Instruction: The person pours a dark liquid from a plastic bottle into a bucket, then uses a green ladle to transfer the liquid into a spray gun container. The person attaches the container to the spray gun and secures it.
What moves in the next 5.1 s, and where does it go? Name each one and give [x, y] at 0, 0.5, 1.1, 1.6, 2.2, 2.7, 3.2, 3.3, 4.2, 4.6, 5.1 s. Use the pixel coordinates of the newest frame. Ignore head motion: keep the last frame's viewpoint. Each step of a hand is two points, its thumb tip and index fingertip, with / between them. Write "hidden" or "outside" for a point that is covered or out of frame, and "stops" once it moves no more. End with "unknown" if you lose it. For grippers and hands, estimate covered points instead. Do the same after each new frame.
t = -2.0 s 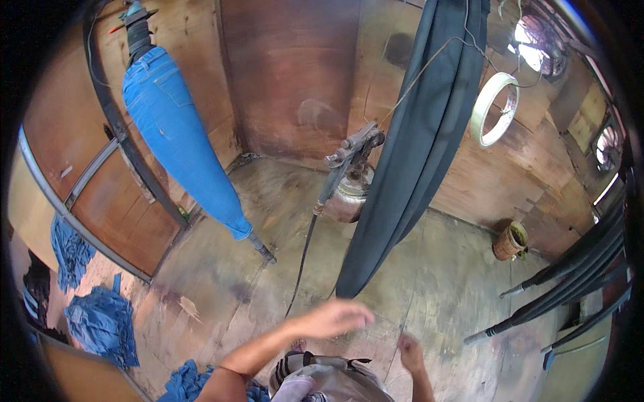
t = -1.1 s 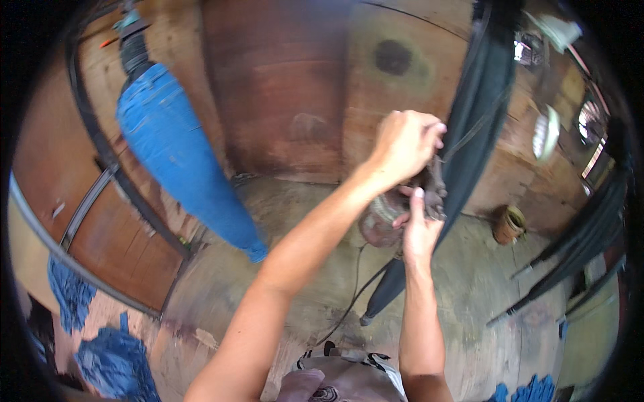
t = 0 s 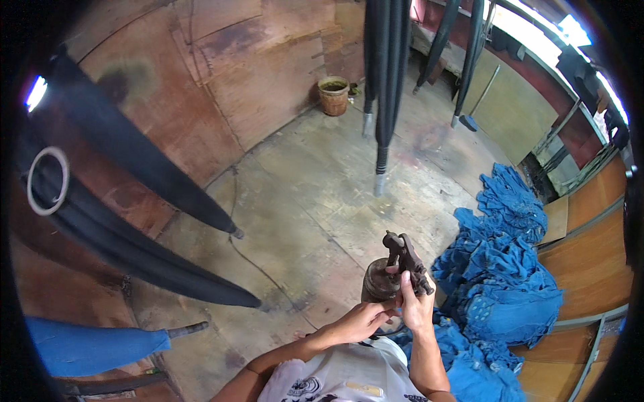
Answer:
metal spray gun with hose: [406, 259] [488, 202] [495, 119] [488, 67] [453, 55] [424, 41] [406, 23] [404, 23] [377, 13] [372, 7] [368, 4]
metal spray gun cup: [382, 282] [463, 219] [476, 129] [469, 84] [438, 66] [412, 55] [396, 42] [394, 42] [373, 37] [360, 50] [355, 50]
left hand: [388, 314]/[397, 311] [474, 244]/[474, 239] [487, 150]/[487, 150] [450, 83]/[464, 90] [428, 65]/[436, 62] [400, 57]/[409, 51] [388, 46]/[389, 47] [386, 46]/[388, 46] [361, 42]/[367, 40] [352, 45]/[359, 45] [349, 48]/[355, 44]
right hand: [401, 274]/[405, 254] [486, 209]/[487, 198] [494, 122]/[494, 120] [491, 75]/[485, 73] [451, 66]/[448, 54] [426, 54]/[419, 43] [409, 31]/[399, 26] [407, 29]/[396, 28] [384, 15]/[372, 23] [378, 8]/[368, 16] [375, 4]/[364, 9]

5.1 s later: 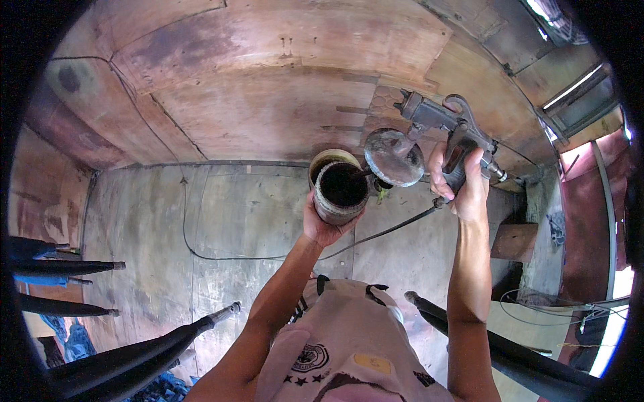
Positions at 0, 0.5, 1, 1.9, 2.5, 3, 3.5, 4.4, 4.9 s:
metal spray gun with hose: [450, 126] [435, 94] [364, 106] [337, 167] [339, 158] stops
metal spray gun cup: [340, 192] [318, 186] [294, 194] [292, 201] [305, 194] [341, 187] [373, 182] [364, 189] [361, 189]
left hand: [315, 188]/[349, 184] [294, 184]/[327, 177] [281, 189]/[297, 175] [284, 197]/[287, 187] [297, 188]/[307, 180] [331, 177]/[348, 174] [364, 175]/[375, 174] [355, 182]/[356, 186] [353, 180]/[353, 189]
right hand: [482, 150]/[432, 124] [476, 111]/[405, 124] [364, 105]/[358, 114] [334, 168]/[340, 168] [374, 216]/[376, 206] [400, 293]/[401, 288] [383, 283]/[385, 284] [396, 274]/[396, 274] [396, 273]/[396, 275]

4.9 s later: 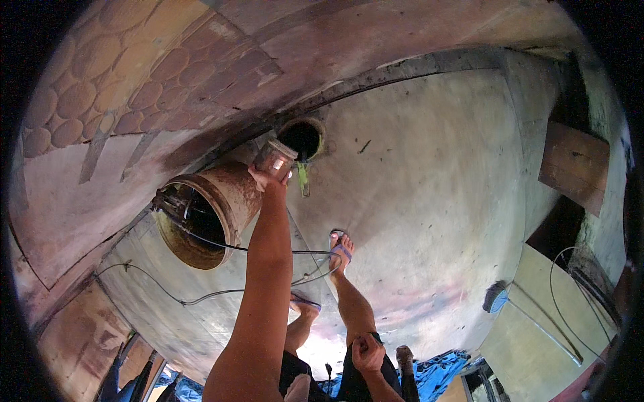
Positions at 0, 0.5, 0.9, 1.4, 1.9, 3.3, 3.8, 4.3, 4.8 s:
metal spray gun cup: [275, 161] [277, 149] [283, 141] [264, 151] [247, 240] [558, 317] hidden hidden hidden
left hand: [250, 164]/[264, 166] [256, 144]/[247, 146] [292, 137]/[265, 121] [240, 152]/[242, 149] [200, 236]/[268, 212] [568, 323]/[561, 301] unknown
right hand: [357, 340]/[361, 339] [355, 340]/[359, 338] [354, 341]/[357, 339] [348, 341]/[353, 340] [349, 349]/[354, 340] [397, 399]/[395, 397] [489, 349]/[485, 345] [624, 249]/[624, 247] unknown

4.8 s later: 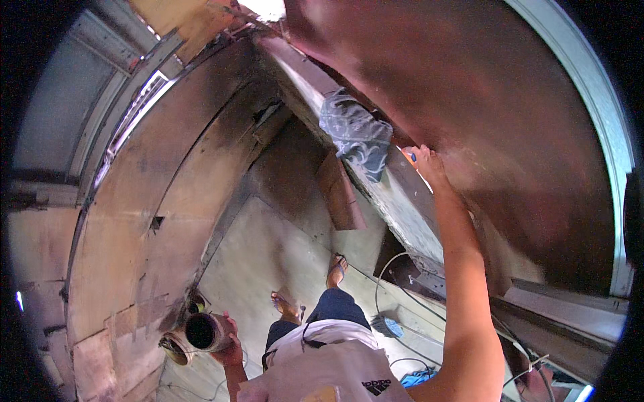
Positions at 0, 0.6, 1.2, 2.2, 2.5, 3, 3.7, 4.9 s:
metal spray gun cup: [207, 332] [216, 334] [241, 378] outside [216, 392] [208, 352] [206, 329] [229, 312]
plastic bottle with blue label: [411, 156] [421, 132] [283, 233] [176, 332] [173, 329] [188, 308] [190, 298] [191, 302]
blue bottle cap: [414, 157] [450, 113] [319, 212] [163, 324] [164, 322] [184, 302] [186, 294] [186, 297]
left hand: [203, 338]/[212, 315] [210, 344]/[215, 320] [228, 396]/[226, 377] outside outside/[201, 392] [202, 364]/[198, 353] [200, 338]/[197, 328] [225, 324]/[225, 314]
right hand: [416, 160]/[414, 151] [454, 120]/[449, 103] [338, 194]/[327, 172] [168, 321]/[161, 318] [169, 320]/[162, 316] [187, 299]/[181, 296] [186, 294]/[185, 288] [187, 296]/[186, 291]

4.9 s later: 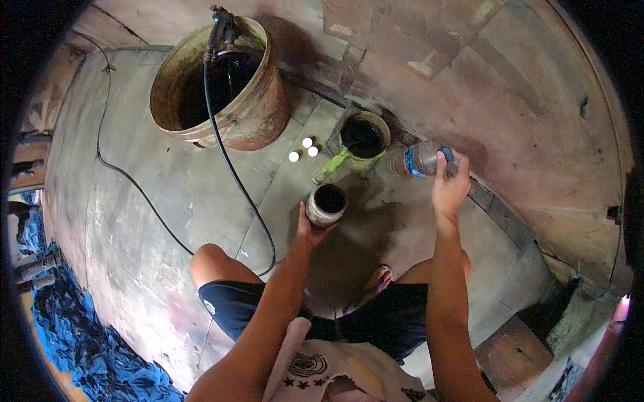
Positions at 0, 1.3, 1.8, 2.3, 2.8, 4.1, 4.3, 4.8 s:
metal spray gun cup: [326, 204] [317, 217] stops
plastic bottle with blue label: [421, 160] [425, 207] [414, 226] [388, 248] [272, 180] [181, 173] [182, 171] [158, 190]
blue bottle cap: [445, 155] [473, 215] [458, 223] [460, 193] [399, 198] hidden hidden hidden
small ladle with blue handle: [352, 146] [352, 146] [352, 146] [352, 146] hidden [373, 156] stops
left hand: [300, 202]/[322, 198] [421, 230]/[415, 186] [404, 250]/[413, 205] [371, 267]/[392, 237] [280, 232]/[271, 161] [172, 210]/[169, 160] [171, 209]/[166, 159] [128, 225]/[136, 181]
right hand: [442, 153]/[453, 153] [469, 218]/[482, 216] [469, 239]/[459, 220] [467, 204]/[462, 185] [396, 197]/[401, 190] [379, 161]/[384, 157] [380, 172]/[383, 168] [379, 184]/[381, 178]

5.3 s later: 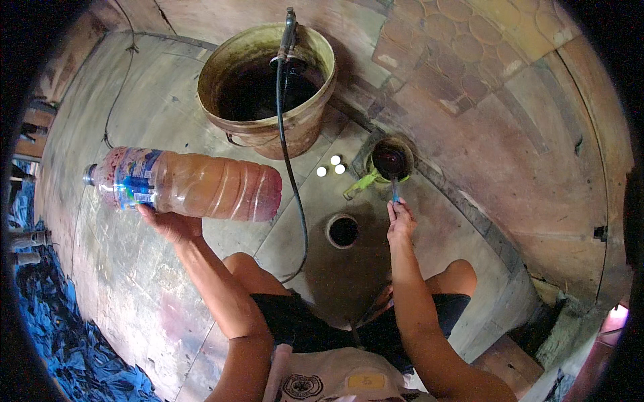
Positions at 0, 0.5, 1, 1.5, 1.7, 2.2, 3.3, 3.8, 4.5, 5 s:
plastic bottle with blue label: [184, 184] [185, 179] [179, 166] [176, 167] [174, 169] [167, 176] [197, 46] [234, 69] [239, 67] [240, 66]
small ladle with blue handle: [393, 179] [388, 174] [405, 183] [352, 248] [349, 247] stops
stained green dipper: [390, 160] [390, 160] [390, 160] [390, 160] [390, 160] [390, 160] [438, 109] outside outside outside
left hand: [136, 208]/[153, 167] [140, 200]/[156, 161] [136, 189]/[149, 158] [137, 187]/[150, 160] [136, 188]/[151, 161] [139, 189]/[149, 167] [221, 48]/[182, 44] [254, 81]/[213, 70] [255, 84]/[217, 67] [255, 83]/[217, 66]
right hand: [394, 203]/[396, 198] [397, 199]/[398, 194] [414, 217]/[414, 210] [369, 276]/[369, 269] [359, 272]/[360, 265] [361, 176]/[368, 181] [444, 151]/[447, 148] [426, 36]/[428, 33] [322, 14]/[322, 7] [316, 11]/[317, 2]

